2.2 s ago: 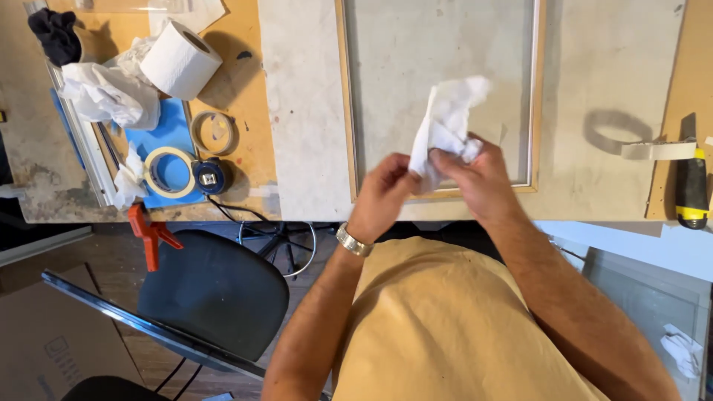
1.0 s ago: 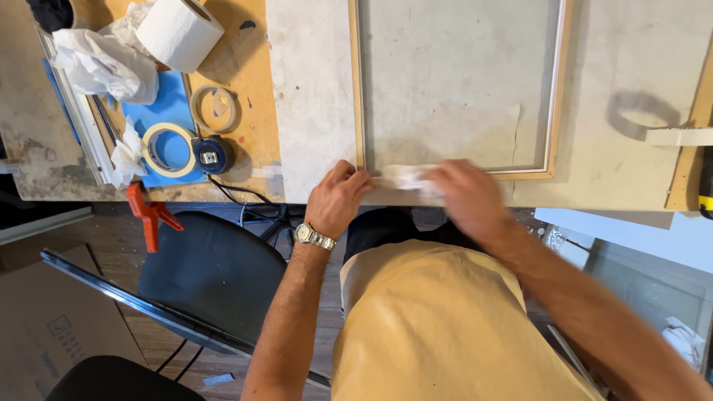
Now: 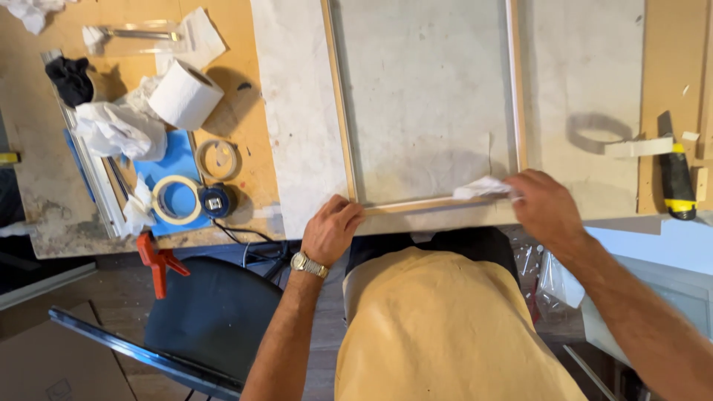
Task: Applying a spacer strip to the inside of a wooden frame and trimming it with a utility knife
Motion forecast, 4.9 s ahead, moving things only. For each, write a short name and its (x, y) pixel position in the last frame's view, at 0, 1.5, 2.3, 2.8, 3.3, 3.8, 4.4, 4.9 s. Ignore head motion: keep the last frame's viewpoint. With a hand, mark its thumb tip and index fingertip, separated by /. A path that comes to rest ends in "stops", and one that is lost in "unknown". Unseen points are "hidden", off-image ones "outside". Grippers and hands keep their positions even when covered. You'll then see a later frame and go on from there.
wooden frame with glass: (429, 89) (430, 55) (430, 78) (429, 65) (425, 57) stops
long white paper tissue: (482, 189) (612, 95) stops
thin white spacer strip: (514, 84) outside (462, 144) (448, 131) (453, 127) (447, 122) (439, 125) (437, 128)
left hand: (362, 216)/(361, 213) (398, 209)/(386, 197) (300, 108)/(285, 92) (302, 73)/(288, 60) (316, 149)/(316, 138) (331, 160)/(333, 154) stops
right hand: (517, 195)/(511, 183) outside (575, 86)/(587, 80) (571, 76)/(583, 70) (564, 125)/(577, 124) (554, 124)/(571, 125) (533, 132)/(543, 130) (467, 136)/(479, 134)

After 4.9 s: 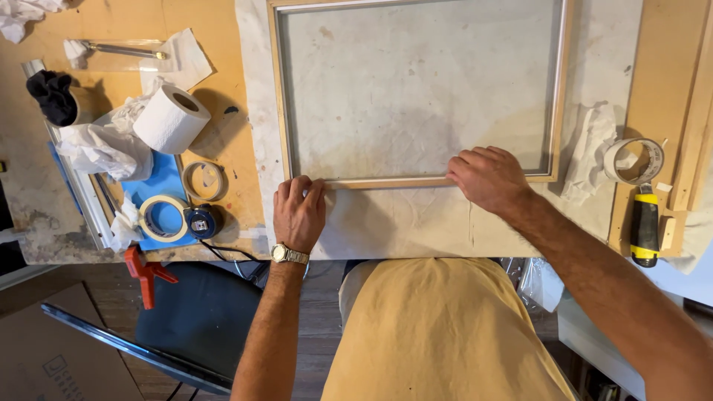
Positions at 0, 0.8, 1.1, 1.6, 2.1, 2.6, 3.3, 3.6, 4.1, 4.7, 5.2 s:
thin white spacer strip: (418, 178) (422, 175) (422, 174) (418, 174) (416, 185) (423, 230) (413, 233) (411, 232) (414, 236) (397, 260) (397, 260)
roll of white tape: (634, 160) (634, 160) (634, 160) (634, 160) (634, 160) (634, 160) (634, 160) (636, 161) (673, 167) (473, 259) (404, 285)
left hand: (321, 190)/(321, 185) (392, 181)/(387, 182) (393, 181)/(387, 180) (386, 178)/(384, 173) (385, 184)/(381, 187) (379, 231)/(376, 231) (366, 239)/(368, 238) (368, 240)/(372, 234) (379, 242)/(378, 230) (458, 266)/(467, 252) (406, 287)/(406, 268)
right hand: (451, 174)/(462, 172) (451, 169)/(461, 170) (447, 170)/(458, 174) (450, 171)/(462, 173) (465, 190)/(467, 183) (470, 231)/(470, 225) (591, 203)/(599, 198) (624, 186)/(633, 181) (691, 185)/(701, 190) (505, 258)/(507, 256) (418, 294)/(420, 270)

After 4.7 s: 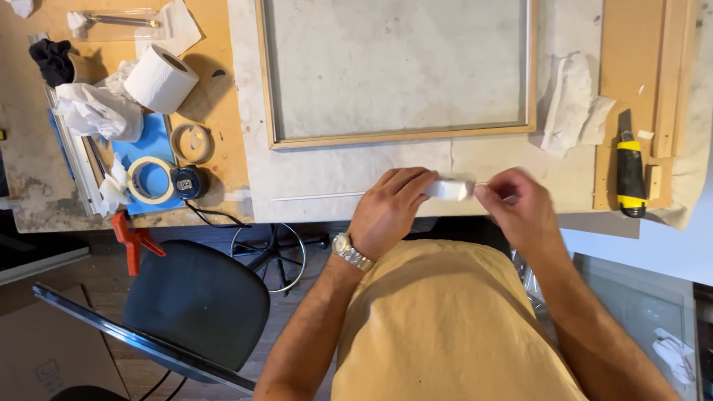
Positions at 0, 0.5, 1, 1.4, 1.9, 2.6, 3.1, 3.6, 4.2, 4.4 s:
thin white spacer strip: (362, 194) (362, 194) (362, 194) (373, 193) (373, 202) (380, 203) (382, 204) (385, 205) (389, 205) (391, 207)
roll of white tape: (446, 189) (378, 222) (373, 242) (374, 254) (385, 249) (385, 235) stops
left hand: (429, 194)/(437, 176) (379, 221)/(379, 202) (376, 243)/(375, 235) (375, 242)/(373, 238) (387, 231)/(385, 226) (384, 217)/(374, 207) stops
right hand: (478, 187)/(481, 189) (395, 234)/(398, 213) (388, 233)/(383, 227) (405, 200)/(405, 196) (395, 227)/(396, 222) (390, 207)/(396, 206) (390, 206)/(398, 205) (390, 207)/(398, 205) (394, 205)/(400, 195) (419, 203)/(425, 192)

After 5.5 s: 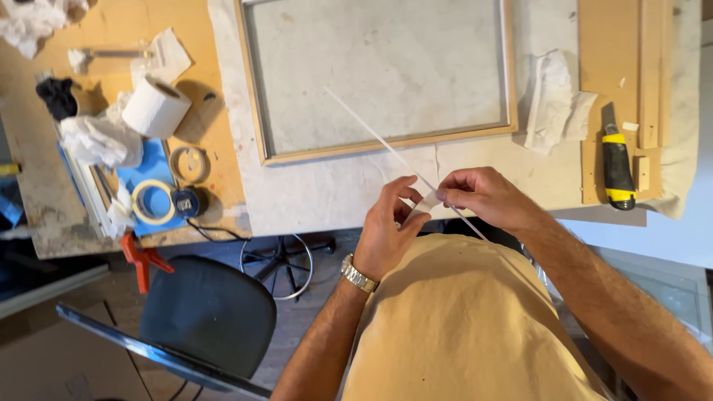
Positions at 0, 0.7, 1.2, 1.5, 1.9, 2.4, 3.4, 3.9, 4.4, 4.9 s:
long white paper tissue: (548, 100) (548, 100) (548, 100) (548, 100) (544, 68) outside stops
small white paper tissue: (580, 116) (580, 116) (580, 116) (580, 116) (568, 109) (567, 135) (525, 23) stops
thin white spacer strip: (429, 186) (534, 175) (629, 137) (592, 168) (592, 164) (600, 139) stops
roll of white tape: (414, 212) (530, 166) (599, 182) (560, 195) (582, 191) (582, 191) (568, 160) (597, 152) (577, 156) (577, 156)
yellow and black utility knife: (616, 164) (616, 164) (616, 164) (616, 164) (616, 164) (616, 164) (667, 165) (637, 215) (625, 188) (623, 185)
left hand: (423, 216)/(413, 181) (498, 176)/(526, 161) (585, 159)/(591, 152) (552, 175)/(554, 172) (564, 124)/(574, 115) (586, 134)/(595, 105) (558, 179)/(569, 146) (592, 160)/(599, 134) (601, 122)/(621, 128) (592, 123)/(615, 128)
right hand: (440, 197)/(440, 202) (543, 171)/(535, 160) (636, 147)/(634, 137) (600, 174)/(597, 168) (603, 168)/(600, 162) (614, 151)/(613, 147) (657, 178)/(691, 163) (635, 214)/(660, 205) (633, 194)/(650, 178) (637, 191)/(647, 179)

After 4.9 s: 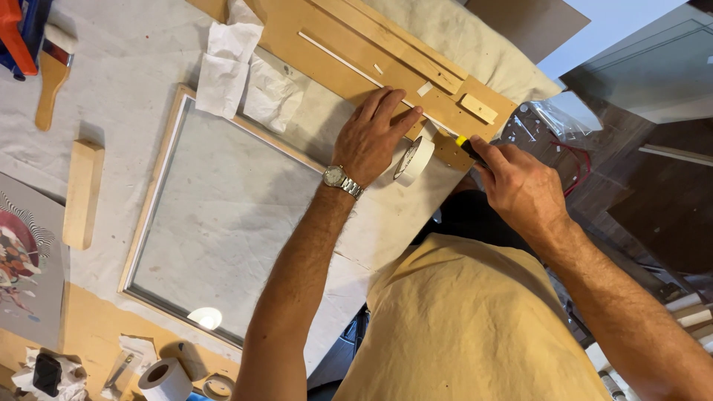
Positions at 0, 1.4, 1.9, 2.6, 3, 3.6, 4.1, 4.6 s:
thin white spacer strip: (423, 114) (425, 115) (452, 65) (497, 150) (504, 223) (460, 296) (409, 345) (406, 352)
yellow and black utility knife: (471, 149) (525, 188) (480, 130) (474, 124) stops
left hand: (396, 127)/(416, 113) (404, 99)/(410, 103) (383, 108)/(389, 100) (470, 256)/(465, 242) (516, 306)/(504, 289) (477, 358)/(464, 332) (427, 387)/(412, 360) (419, 392)/(407, 367)
right hand: (476, 165)/(476, 142) (524, 204)/(527, 173) (482, 153)/(484, 126) (471, 230)/(472, 220) (509, 246)/(513, 240) (467, 316)/(471, 308) (416, 386)/(411, 394) (407, 395)/outside

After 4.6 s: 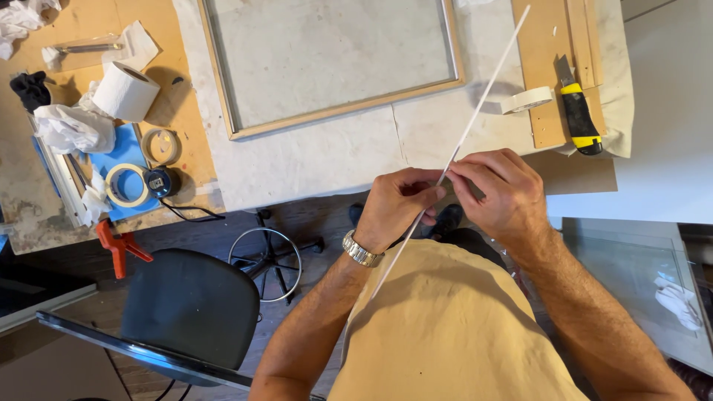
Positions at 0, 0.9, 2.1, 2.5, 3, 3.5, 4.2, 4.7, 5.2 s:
thin white spacer strip: (450, 165) (448, 167) (445, 167) (446, 166) (445, 165) (447, 165) (451, 167) (463, 166) (403, 165)
left hand: (441, 192)/(441, 175) (442, 197)/(443, 177) (439, 197)/(440, 176) (439, 197)/(440, 177) (437, 196)/(438, 175) (439, 195)/(439, 174) (441, 195)/(443, 179) (430, 182)/(434, 178) (379, 170)/(397, 164)
right hand: (454, 165)/(452, 167) (455, 168)/(453, 170) (450, 168)/(449, 171) (450, 168)/(448, 169) (450, 166)/(448, 167) (455, 166)/(450, 169) (493, 171)/(490, 172) (549, 231)/(539, 219) (516, 138)/(508, 134)

